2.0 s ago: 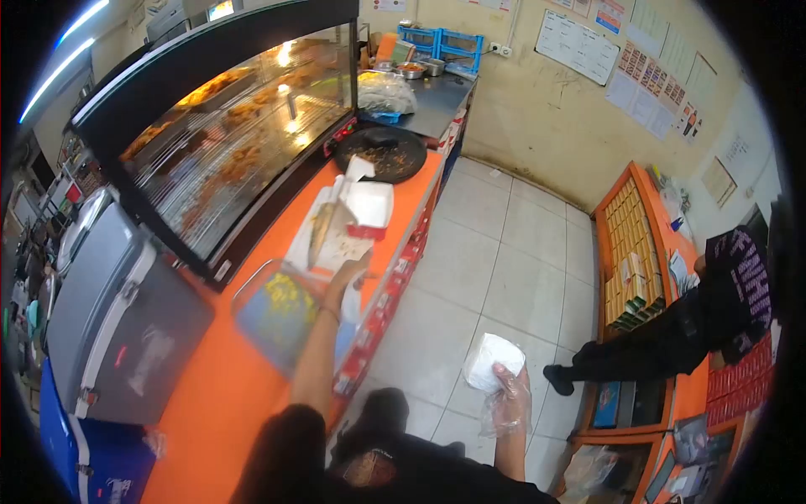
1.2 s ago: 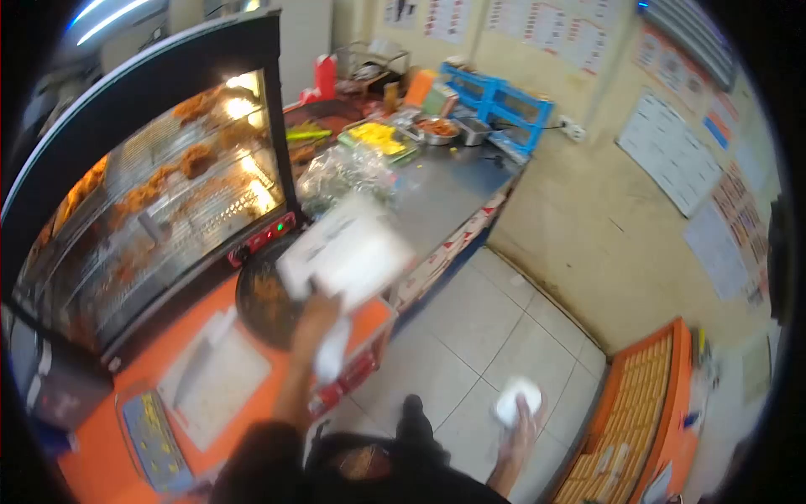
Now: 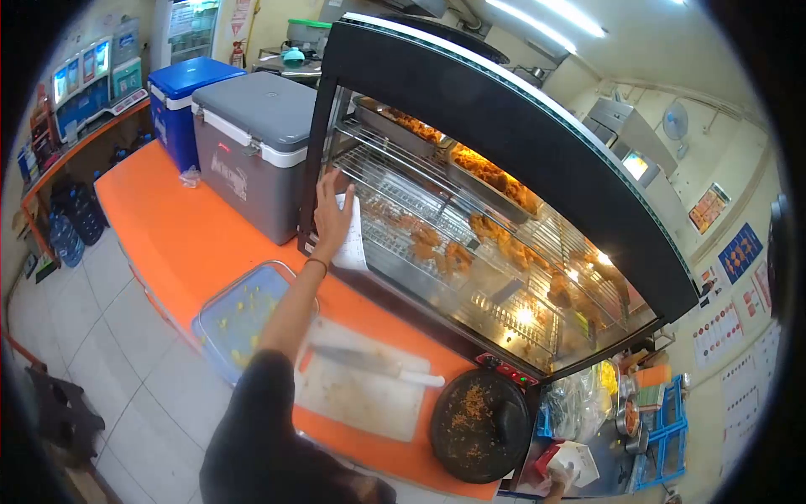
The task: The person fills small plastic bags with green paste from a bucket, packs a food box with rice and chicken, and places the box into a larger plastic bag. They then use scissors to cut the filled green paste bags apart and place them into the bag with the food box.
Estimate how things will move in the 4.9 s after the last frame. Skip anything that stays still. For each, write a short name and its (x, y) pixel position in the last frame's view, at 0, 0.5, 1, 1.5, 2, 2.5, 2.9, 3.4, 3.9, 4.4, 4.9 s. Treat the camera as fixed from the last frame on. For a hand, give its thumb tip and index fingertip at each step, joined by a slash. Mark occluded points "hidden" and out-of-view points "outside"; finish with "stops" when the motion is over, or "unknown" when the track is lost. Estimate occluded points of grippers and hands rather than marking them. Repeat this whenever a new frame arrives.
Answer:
white paper receipt: (350, 236) (377, 232) (415, 301) (377, 416) (333, 394) (377, 363) (491, 290) (449, 260) (366, 209) (400, 206) (368, 183)
sliding glass door of food warmer: (403, 214) (435, 228) (510, 286) (531, 291) (531, 291) (531, 291) (540, 292) (465, 246) (435, 215) (446, 228) (438, 217)
piece of fried chicken: hidden hidden hidden hidden hidden (417, 194) (382, 228) (592, 476) outside (587, 464) (593, 458)
left hand: (353, 185)/(338, 167) (374, 194)/(369, 173) (442, 272)/(440, 242) (376, 424)/(394, 411) (336, 383)/(344, 390) (382, 362)/(388, 346) (505, 274)/(521, 255) (445, 228)/(448, 204) (361, 193)/(366, 166) (424, 174)/(396, 160) (399, 188)/(392, 164)
right hand: (557, 476)/(565, 467) (590, 404)/(604, 398) (342, 206)/(349, 199) (381, 193)/(395, 192) (425, 153)/(441, 154) (415, 172)/(421, 168) (384, 268)/(413, 258) (571, 484)/(582, 491) outside (580, 461)/(577, 460) (586, 455)/(582, 452)

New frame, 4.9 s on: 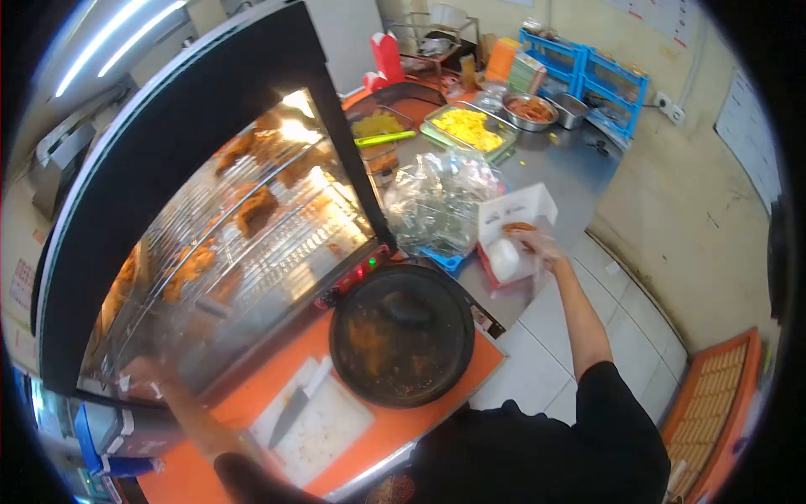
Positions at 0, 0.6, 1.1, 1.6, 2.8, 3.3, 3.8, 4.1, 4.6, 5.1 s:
red and cream food box: (514, 242) (514, 245) (570, 211) (581, 145) (585, 130) stops
rice wrapped in white paper: (504, 258) (501, 264) (561, 232) (573, 159) hidden hidden hidden hidden (571, 147) (571, 147)
white paper receipt: (136, 382) (324, 336) (547, 265) (602, 240) (613, 118) (606, 117) (596, 125) (586, 133) (584, 161) (542, 166)
sliding glass door of food warmer: (164, 328) (182, 321) hidden hidden hidden hidden hidden hidden hidden hidden
piece of fried chicken: (519, 229) (525, 245) (568, 219) (575, 158) stops
yellow-orange sauce packet: hidden hidden hidden hidden hidden (620, 111) (588, 142) (582, 153) stops
left hand: (143, 351)/(123, 359) (354, 318)/(347, 308) (554, 251)/(548, 256) (607, 241)/(584, 218) (619, 124)/(599, 109) (610, 120)/(592, 107) (602, 133)/(584, 118) (595, 143)/(579, 127) (604, 161)/(587, 162) (550, 165)/(539, 162)
right hand: (515, 228)/(511, 224) (510, 264)/(520, 262) (574, 231)/(571, 224) (590, 162)/(584, 159) (610, 107)/(609, 107) (624, 109)/(622, 109) (588, 141)/(580, 134) (587, 132)/(571, 124) (574, 126)/(555, 115) (581, 180)/(565, 167)

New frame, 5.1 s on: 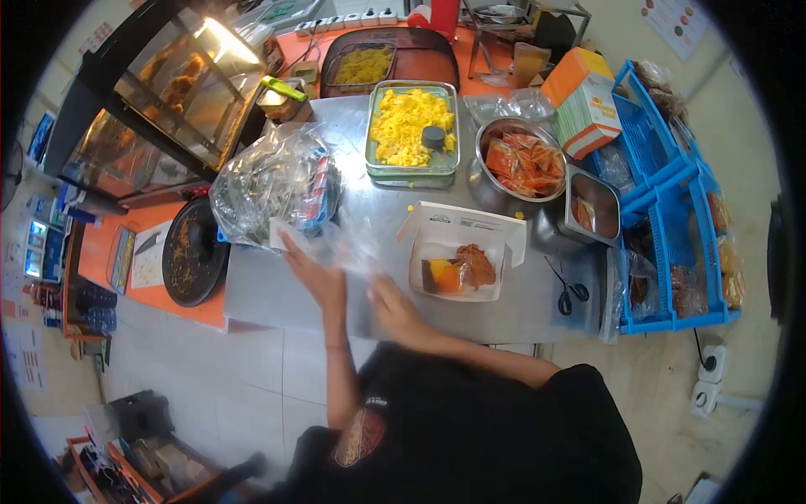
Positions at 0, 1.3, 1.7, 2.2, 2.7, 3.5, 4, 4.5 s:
red and cream food box: (462, 256) (553, 434) outside outside outside stops
rice wrapped in white paper: (437, 251) hidden hidden hidden outside stops
white paper receipt: (290, 236) hidden hidden outside outside outside stops
piece of fried chicken: (475, 265) (543, 437) outside outside outside stops
yellow-orange sauce packet: (441, 276) (532, 422) outside outside outside outside outside outside
left hand: (342, 243)/(282, 229) (539, 409)/(543, 398) outside outside outside outside outside outside
right hand: (372, 300)/(364, 265) (532, 457)/(534, 456) outside outside outside outside outside outside

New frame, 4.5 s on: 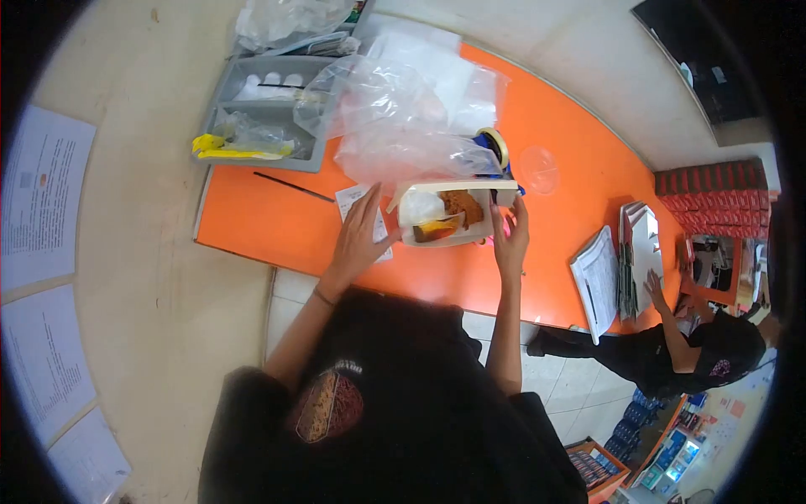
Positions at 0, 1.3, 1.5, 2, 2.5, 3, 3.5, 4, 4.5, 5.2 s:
red and cream food box: (447, 212) (454, 237) stops
crumpled clear plastic bag pack: (397, 126) (397, 126) (397, 126) (397, 126) (392, 130) (403, 139) (405, 141) (419, 133) (396, 129) (413, 141)
left hand: (402, 229)/(386, 186) (427, 264)/(428, 239) (417, 256)/(420, 241) (420, 269)/(429, 253) (368, 105)/(366, 90) (404, 98)/(408, 88) (386, 88)/(380, 88) (431, 150)/(431, 139) (363, 78)/(363, 58) (413, 127)/(409, 110)
right hand: (501, 208)/(516, 194) (475, 268)/(487, 244) (483, 266)/(489, 254) (449, 279)/(454, 253) (465, 258)/(466, 243) (511, 256)/(512, 243) (502, 256)/(501, 241) (430, 181)/(454, 115) (429, 160)/(430, 122) (396, 138)/(393, 124)

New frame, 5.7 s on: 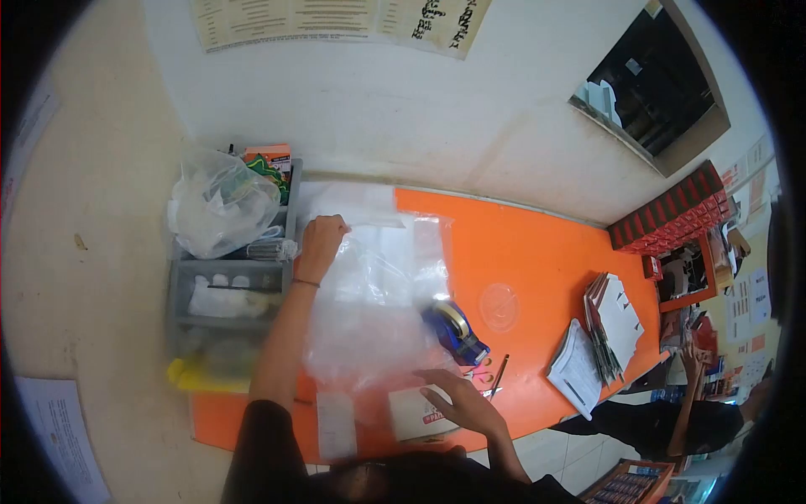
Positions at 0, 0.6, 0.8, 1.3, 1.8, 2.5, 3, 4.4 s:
clear plastic carrier bag: (371, 267) (403, 284) (439, 342) (556, 352) (522, 440) (454, 460) (465, 456) (350, 439)
left hand: (347, 224)/(341, 228) (405, 224)/(400, 216) (522, 354)/(511, 348) (473, 400)/(451, 334) (476, 434)/(466, 430) (475, 455)/(463, 457) (429, 453)/(411, 464) (436, 440)/(450, 401)
right hand: (425, 391)/(417, 370) (476, 340)/(513, 299) (469, 297)/(489, 285) (685, 346)/(664, 330) (603, 423)/(609, 413) (486, 478)/(489, 467) (537, 453)/(538, 457) (453, 441)/(453, 437)

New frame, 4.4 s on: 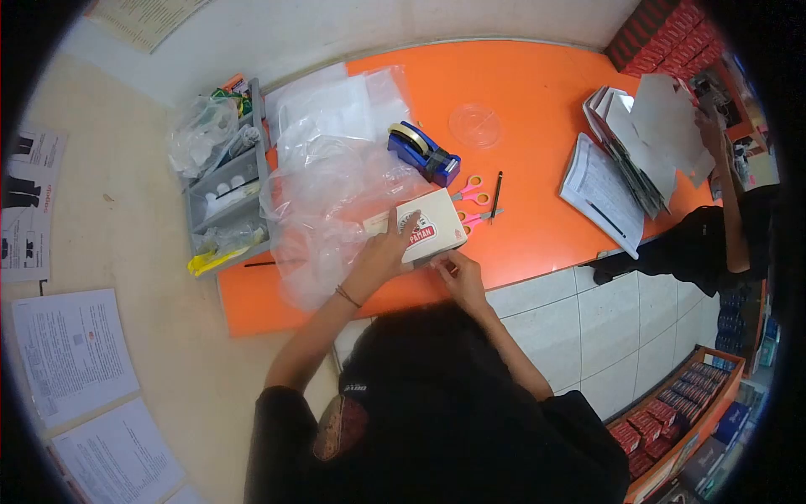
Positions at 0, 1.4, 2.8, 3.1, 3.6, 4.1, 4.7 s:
red and cream food box: (417, 231) (411, 230) (447, 233) (448, 226) (361, 234) (376, 193) (512, 196)
white paper receipt: (316, 276) (316, 276) (316, 276) (316, 276) (316, 276) (316, 276) (307, 323)
clear plastic carrier bag: (315, 265) (315, 265) (289, 280) (281, 311) (280, 196) (371, 174) (490, 199)
left hand: (415, 261)/(415, 211) (385, 268)/(379, 245) (250, 271)/(245, 245) (223, 315)/(222, 297) (267, 276)/(281, 251) (341, 272)/(340, 245) (299, 312)/(282, 305)
right hand: (435, 262)/(436, 258) (465, 232)/(460, 218) (466, 226)/(447, 221) (471, 209)/(451, 203) (366, 207)/(355, 215) (414, 179)/(397, 181) (510, 213)/(493, 204)

